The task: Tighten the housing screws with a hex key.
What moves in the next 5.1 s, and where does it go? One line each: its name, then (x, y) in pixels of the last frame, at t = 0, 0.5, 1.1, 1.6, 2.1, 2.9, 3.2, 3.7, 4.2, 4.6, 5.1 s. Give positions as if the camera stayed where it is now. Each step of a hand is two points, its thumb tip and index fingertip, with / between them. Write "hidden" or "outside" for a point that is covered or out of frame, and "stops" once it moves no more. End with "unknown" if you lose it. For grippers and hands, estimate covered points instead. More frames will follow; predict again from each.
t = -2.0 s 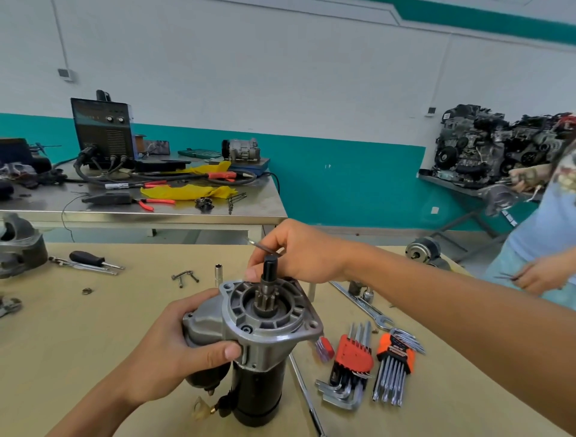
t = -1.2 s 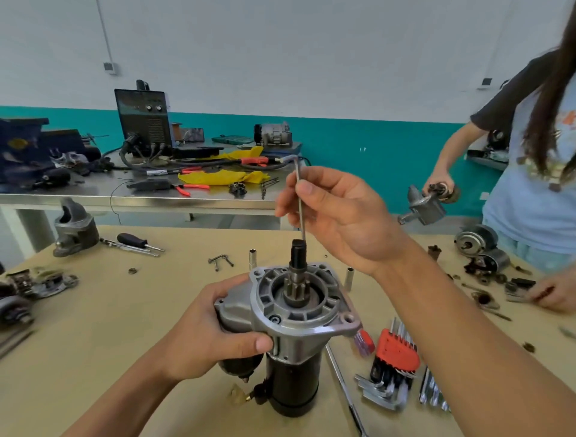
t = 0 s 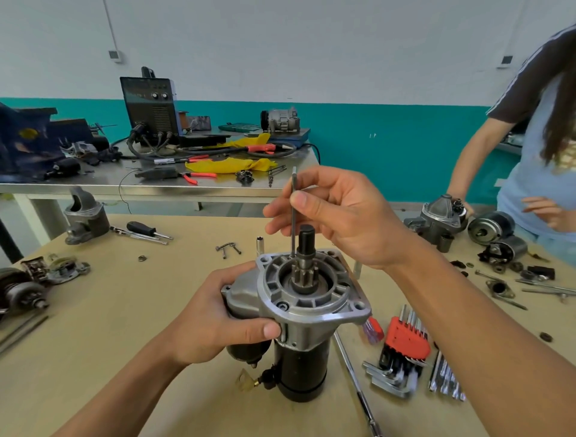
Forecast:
black and silver starter motor: (297, 324) (296, 325) (293, 326) (294, 325) (299, 325) (316, 335) (310, 331) (324, 336) (277, 339) (235, 348) (244, 359)
silver L-shaped hex key: (293, 211) (294, 208) (290, 211) (290, 211) (296, 210) (327, 211) (317, 214) (336, 214) (326, 238) (317, 298) (334, 334)
left hand: (287, 314)/(297, 278) (287, 314)/(298, 285) (284, 317)/(298, 290) (285, 315)/(296, 276) (293, 322)/(288, 249) (279, 317)/(311, 274) (280, 342)/(317, 319) (309, 402)/(336, 338) (249, 383)/(288, 314) (189, 395)/(232, 308) (198, 409)/(237, 300)
right hand: (292, 196)/(282, 197) (286, 210)/(286, 207) (287, 211)/(278, 212) (282, 210)/(274, 211) (293, 190)/(280, 204) (319, 192)/(325, 211) (305, 196)/(315, 219) (325, 204)/(331, 222) (322, 224)/(318, 239) (316, 284)/(305, 292) (331, 330)/(323, 341)

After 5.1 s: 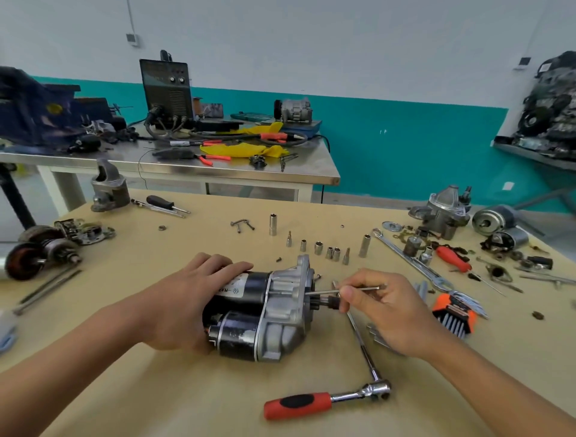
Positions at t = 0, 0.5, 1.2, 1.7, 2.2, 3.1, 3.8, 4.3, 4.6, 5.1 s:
silver L-shaped hex key: (344, 291) (340, 301) (349, 307) (342, 305) (339, 300) (352, 304) (360, 300) (359, 300) (356, 306) (355, 304)
left hand: (220, 349)/(255, 261) (292, 316)/(298, 263) (292, 319)/(295, 270) (293, 319)/(294, 268) (292, 320)/(294, 267) (340, 304)/(344, 293) (335, 297)/(338, 297) (336, 300)/(336, 300) (338, 306)/(340, 301) (335, 301)/(339, 301)
right hand: (341, 287)/(333, 297) (342, 298)/(354, 330) (348, 295)/(372, 331) (343, 297)/(380, 328) (340, 296)/(346, 291) (340, 287)/(367, 314) (381, 294)/(376, 316) (380, 307)/(368, 295) (370, 284)/(374, 325) (365, 306)/(380, 320)

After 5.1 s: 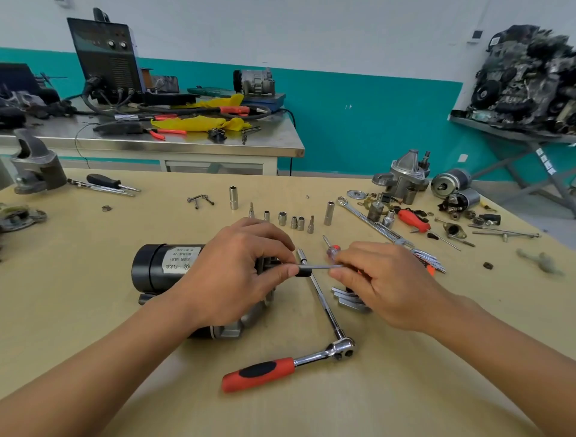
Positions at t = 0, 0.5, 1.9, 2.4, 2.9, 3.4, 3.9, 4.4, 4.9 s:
left hand: (295, 265)/(300, 265) (294, 262)/(298, 264) (292, 261)/(292, 270) (290, 255)/(287, 274) (294, 259)/(288, 275) (297, 259)/(284, 278) stops
right hand: (327, 267)/(344, 282) (337, 287)/(334, 266) (330, 242)/(334, 276) (333, 276)/(331, 268) (333, 263)/(334, 260) (336, 274)/(328, 261) (334, 274)/(342, 275) (330, 266)/(338, 277) (326, 253)/(345, 291)

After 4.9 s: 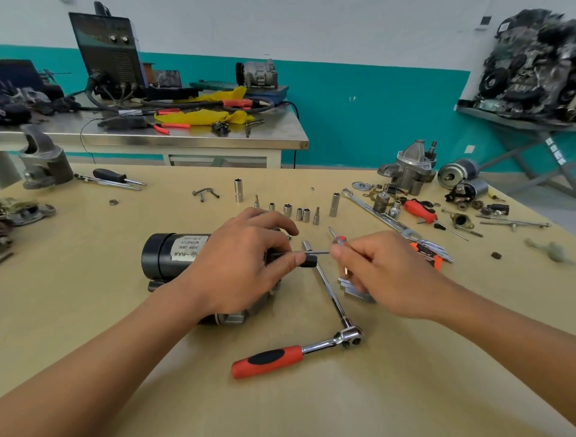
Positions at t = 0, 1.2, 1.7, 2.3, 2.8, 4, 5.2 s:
black and silver starter motor: (213, 272) (214, 272) (213, 273) (225, 274) stops
silver L-shaped hex key: (318, 253) (319, 248) (314, 253) (304, 260) (302, 254) (329, 258) (303, 259)
small dark housing screw: (215, 194) (215, 194) (215, 194) (215, 194) (215, 194) (241, 169) (266, 315)
left hand: (305, 251)/(289, 268) (301, 245)/(291, 263) (303, 245)/(290, 268) (248, 298)/(259, 215) (219, 239)/(233, 221) (235, 173)/(241, 175) (236, 325)/(237, 271)
right hand: (332, 243)/(352, 281) (340, 242)/(338, 267) (319, 242)/(319, 263) (319, 259)/(316, 264) (317, 254)/(314, 260) (335, 251)/(344, 266) (275, 308)/(282, 322)

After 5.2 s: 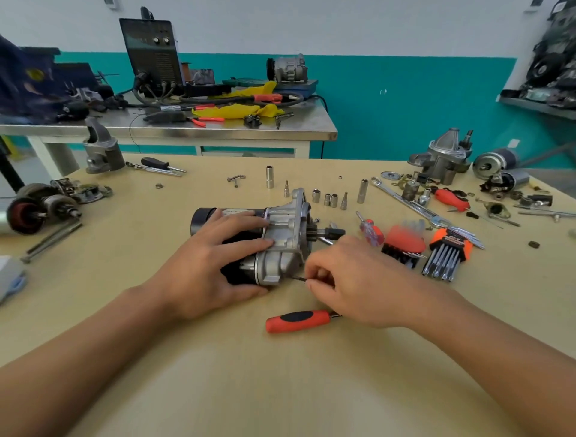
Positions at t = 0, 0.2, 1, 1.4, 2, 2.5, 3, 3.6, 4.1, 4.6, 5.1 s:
black and silver starter motor: (259, 241) (259, 241) (263, 238) (263, 229) (263, 203) (258, 201) (257, 201) (259, 201) (259, 203) (262, 207) (263, 234)
silver L-shaped hex key: (326, 241) (326, 241) (326, 241) (326, 241) (326, 241) (326, 241) (326, 241) (326, 241) (326, 241) (342, 242) (355, 243)
small dark housing screw: (298, 278) (297, 277) (301, 269) (306, 245) (294, 204) (285, 172) (283, 174) (281, 177) (282, 179) (285, 218) (289, 266)
left hand: (269, 289)/(271, 242) (269, 286)/(271, 242) (277, 281)/(273, 235) (286, 262)/(284, 222) (278, 201)/(280, 159) (267, 182)/(276, 168) (269, 180)/(276, 168) (284, 213)/(292, 174) (283, 217)/(294, 178) (281, 229)/(293, 185) (273, 278)/(292, 240)
right hand: (305, 275)/(311, 289) (306, 271)/(313, 285) (311, 268)/(309, 272) (315, 241)/(313, 238) (290, 194)/(288, 177) (290, 184)/(283, 174) (288, 179)/(283, 178) (286, 181)/(285, 181) (287, 187)/(284, 184) (288, 186)/(286, 188) (348, 252)/(364, 251)

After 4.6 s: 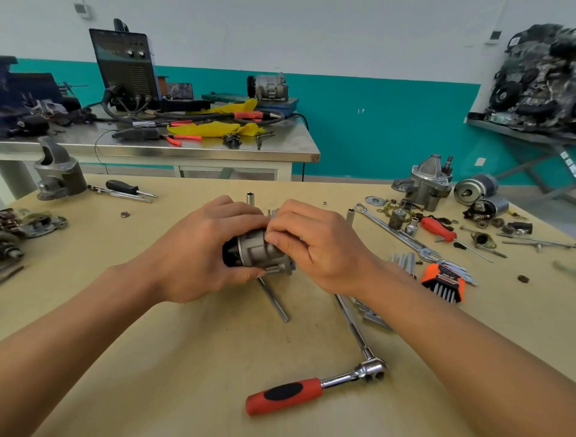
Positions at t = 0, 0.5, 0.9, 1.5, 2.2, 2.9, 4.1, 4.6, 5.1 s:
black and silver starter motor: (241, 250) (242, 284) (247, 293) (245, 299) (244, 302) (244, 302) (242, 297) (245, 288) (242, 263)
silver L-shaped hex key: (337, 282) (345, 287) (363, 265) (337, 272) (323, 276) (338, 276) (340, 277) (359, 269) (346, 288)
small dark housing screw: (268, 278) (273, 343) (273, 343) (273, 343) (273, 343) (273, 343) (273, 343) hidden hidden
left hand: (263, 276)/(276, 226) (253, 335)/(276, 292) (255, 356)/(270, 312) (295, 234)/(316, 241) (322, 261)/(325, 265) (321, 281)/(317, 277) (326, 281)/(331, 251) (304, 312)/(277, 247) (289, 280)/(283, 258)
right hand: (270, 229)/(269, 230) (337, 298)/(354, 293) (374, 262)/(385, 280) (350, 269)/(346, 283) (337, 270)/(333, 292) (354, 285)/(354, 278) (353, 270)/(372, 292) (380, 271)/(377, 276) (373, 289)/(386, 308)

